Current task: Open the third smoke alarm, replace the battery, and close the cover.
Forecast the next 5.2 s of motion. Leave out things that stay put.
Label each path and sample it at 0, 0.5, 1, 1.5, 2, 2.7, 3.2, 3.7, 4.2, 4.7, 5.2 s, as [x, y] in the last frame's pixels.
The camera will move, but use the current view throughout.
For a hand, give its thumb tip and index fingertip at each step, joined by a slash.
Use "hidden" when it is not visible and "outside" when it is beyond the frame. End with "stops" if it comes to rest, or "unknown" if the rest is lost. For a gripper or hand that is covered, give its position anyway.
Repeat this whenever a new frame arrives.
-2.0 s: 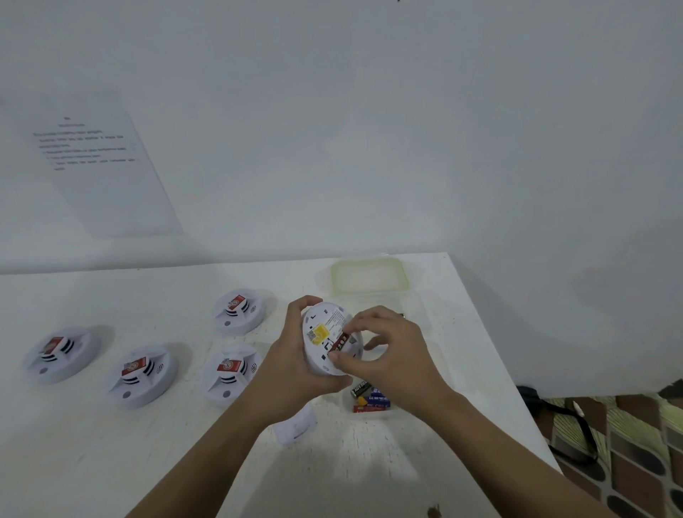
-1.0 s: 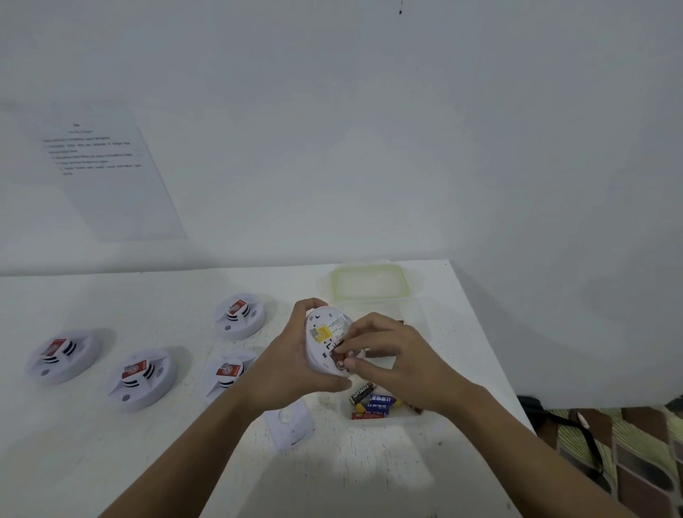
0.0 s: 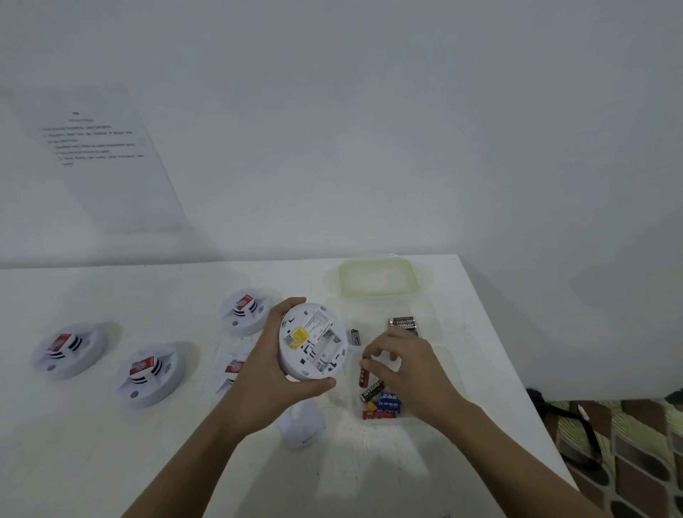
white round smoke alarm: [313, 342] [310, 329] [316, 321] [316, 315] [321, 316] [325, 330] [323, 310] [318, 312] [314, 314] [310, 314] [317, 327]
black and silver AA battery: [354, 336] [354, 336] [356, 338] [362, 304] [347, 310] [343, 342] [336, 322] [331, 323] [327, 326] [327, 324] [332, 340]
black and silver AA battery: [402, 323] [402, 323] [402, 323] [402, 323] [402, 323] [402, 323] [402, 323] [398, 326] [394, 328] [366, 294] [328, 333]
left hand: [334, 384]/[311, 308] [328, 371]/[310, 295] [333, 361]/[315, 290] [335, 353]/[315, 283] [346, 357]/[317, 283] [351, 370]/[323, 298] [345, 351]/[318, 279] [339, 349]/[316, 281] [335, 351]/[312, 284] [333, 351]/[310, 286] [342, 365]/[319, 300]
right hand: [362, 358]/[362, 359] [364, 326]/[366, 332] [351, 336]/[356, 325] [363, 313]/[360, 305] [354, 301]/[360, 293] [342, 333]/[343, 331] [397, 302]/[390, 303] [411, 324]/[394, 328] [408, 326]/[390, 330] [375, 284]/[374, 277] [333, 328]/[332, 318]

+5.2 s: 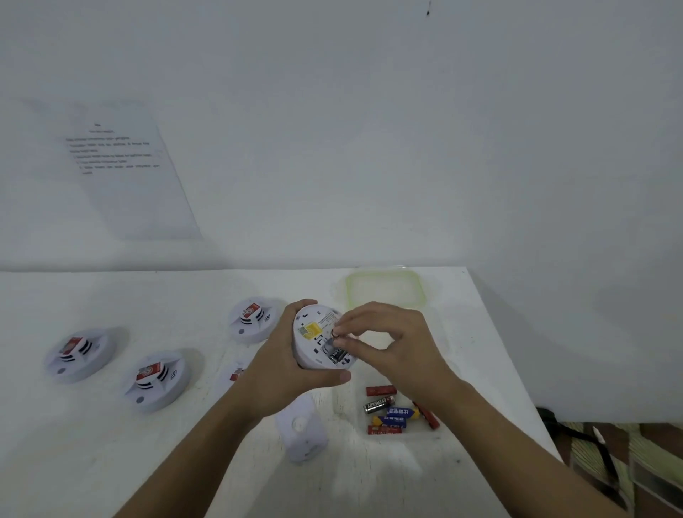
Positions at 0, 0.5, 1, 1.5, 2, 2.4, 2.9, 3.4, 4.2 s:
white round smoke alarm: [322, 337] [323, 341] [322, 346] [313, 349] [227, 377] [221, 378] [221, 363] [255, 355] [262, 349]
white plastic battery cover: [301, 426] [301, 426] [301, 426] [301, 426] [301, 426] [293, 423] [305, 354] [293, 312] [275, 342]
black and silver AA battery: [337, 351] [343, 352] [341, 355] [332, 361] [246, 388] [239, 390] [240, 375] [272, 366] hidden
black and silver AA battery: [333, 344] [335, 345] [335, 348] [325, 353] [238, 381] [232, 383] [232, 368] [265, 360] hidden
left hand: [346, 377]/[325, 310] [345, 385]/[323, 307] [343, 390]/[326, 311] [334, 395]/[312, 311] [252, 426]/[227, 341] [243, 427]/[220, 339] [247, 410]/[221, 326] [276, 402]/[256, 317] [286, 390]/[263, 308]
right hand: [339, 339]/[338, 329] [329, 357]/[337, 304] [326, 365]/[346, 329] [315, 365]/[341, 332] [289, 398]/[296, 383] [275, 439]/[296, 396] [298, 345]/[297, 341] [291, 314]/[274, 292] [260, 354]/[269, 324]

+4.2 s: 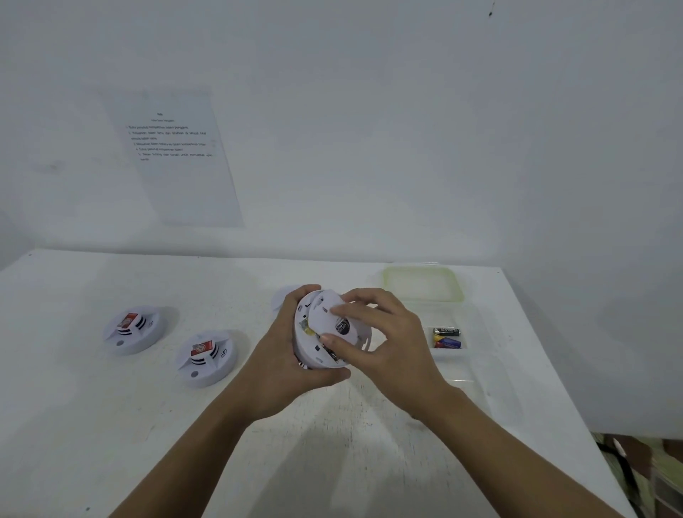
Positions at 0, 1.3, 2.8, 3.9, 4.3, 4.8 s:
left hand: [348, 369]/[324, 292] [356, 362]/[333, 291] [353, 361]/[331, 288] [333, 367]/[312, 293] [330, 370]/[324, 311] [333, 364]/[327, 309]
right hand: [327, 334]/[332, 308] [319, 327]/[330, 308] [350, 300]/[334, 294] [355, 339]/[346, 292] [337, 376]/[337, 311] [338, 373]/[344, 307]

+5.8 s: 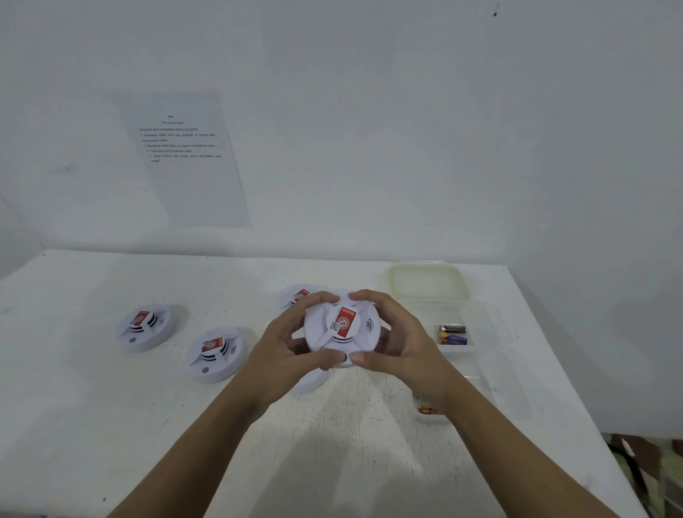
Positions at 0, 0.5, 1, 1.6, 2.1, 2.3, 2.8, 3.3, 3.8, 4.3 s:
white round smoke alarm: [341, 330] [343, 328] [340, 325] [333, 336] [290, 326] [279, 322] [280, 315] [262, 292] [233, 279] [239, 290]
left hand: [345, 354]/[340, 300] [344, 352]/[340, 301] [341, 351]/[328, 295] [331, 356]/[321, 304] [282, 344]/[280, 297] [272, 340]/[270, 293] [274, 333]/[271, 286] [249, 307]/[240, 267] [218, 284]/[217, 259] [226, 295]/[226, 271]
right hand: [351, 353]/[353, 301] [353, 350]/[353, 300] [349, 350]/[352, 300] [340, 354]/[346, 310] [296, 348]/[303, 304] [287, 342]/[293, 301] [288, 335]/[294, 296] [269, 317]/[279, 276] [227, 302]/[246, 265] [233, 309]/[250, 274]

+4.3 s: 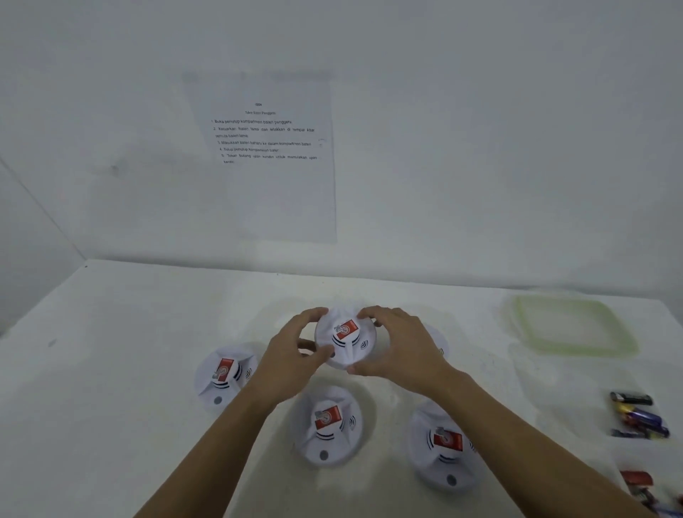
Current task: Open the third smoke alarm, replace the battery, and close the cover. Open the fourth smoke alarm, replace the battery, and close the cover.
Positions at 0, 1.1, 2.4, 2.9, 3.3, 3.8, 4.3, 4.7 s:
white round smoke alarm: [328, 425] [331, 432] [508, 416] [587, 452] [616, 465] [635, 484] [613, 464] [600, 472]
white plastic battery cover: hidden hidden [531, 425] [617, 463] [657, 480] [681, 500] [655, 477] [644, 488]
left hand: [332, 346]/[328, 312] [351, 475]/[332, 391] [527, 465]/[493, 353] [604, 516]/[559, 392] [614, 517]/[562, 396] outside/[597, 401] outside/[586, 391] outside/[577, 396]
right hand: [346, 368]/[357, 315] [372, 416]/[366, 418] [521, 406]/[496, 361] [583, 466]/[581, 405] [619, 494]/[635, 424] [621, 495]/[622, 426] [606, 478]/[595, 402] [592, 488]/[585, 428]

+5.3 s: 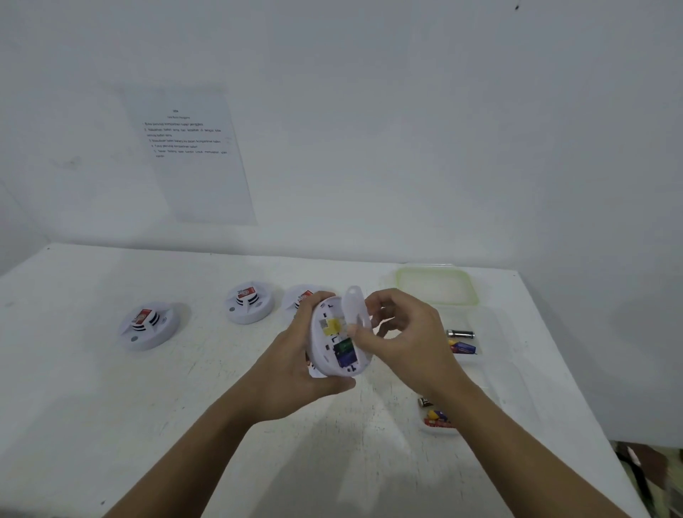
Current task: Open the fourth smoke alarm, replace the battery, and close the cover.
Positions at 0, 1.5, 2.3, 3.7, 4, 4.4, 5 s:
white round smoke alarm: [337, 336] [303, 356] [352, 322] [402, 324] [406, 323] [413, 326] [400, 345]
white plastic battery cover: [356, 316] [360, 417] stops
blue and yellow AA battery: [347, 358] [314, 373] [366, 340] [409, 341] [416, 339] [450, 328] [448, 404]
left hand: [360, 378]/[345, 294] [317, 402]/[302, 322] [374, 364]/[347, 287] [420, 363]/[404, 292] [424, 362]/[406, 292] [432, 369]/[415, 291] [415, 393]/[397, 310]
right hand: [350, 326]/[361, 311] [368, 358]/[360, 354] [367, 350]/[379, 333] [419, 324]/[418, 336] [427, 320]/[433, 333] [466, 314]/[466, 318] [446, 379]/[448, 384]

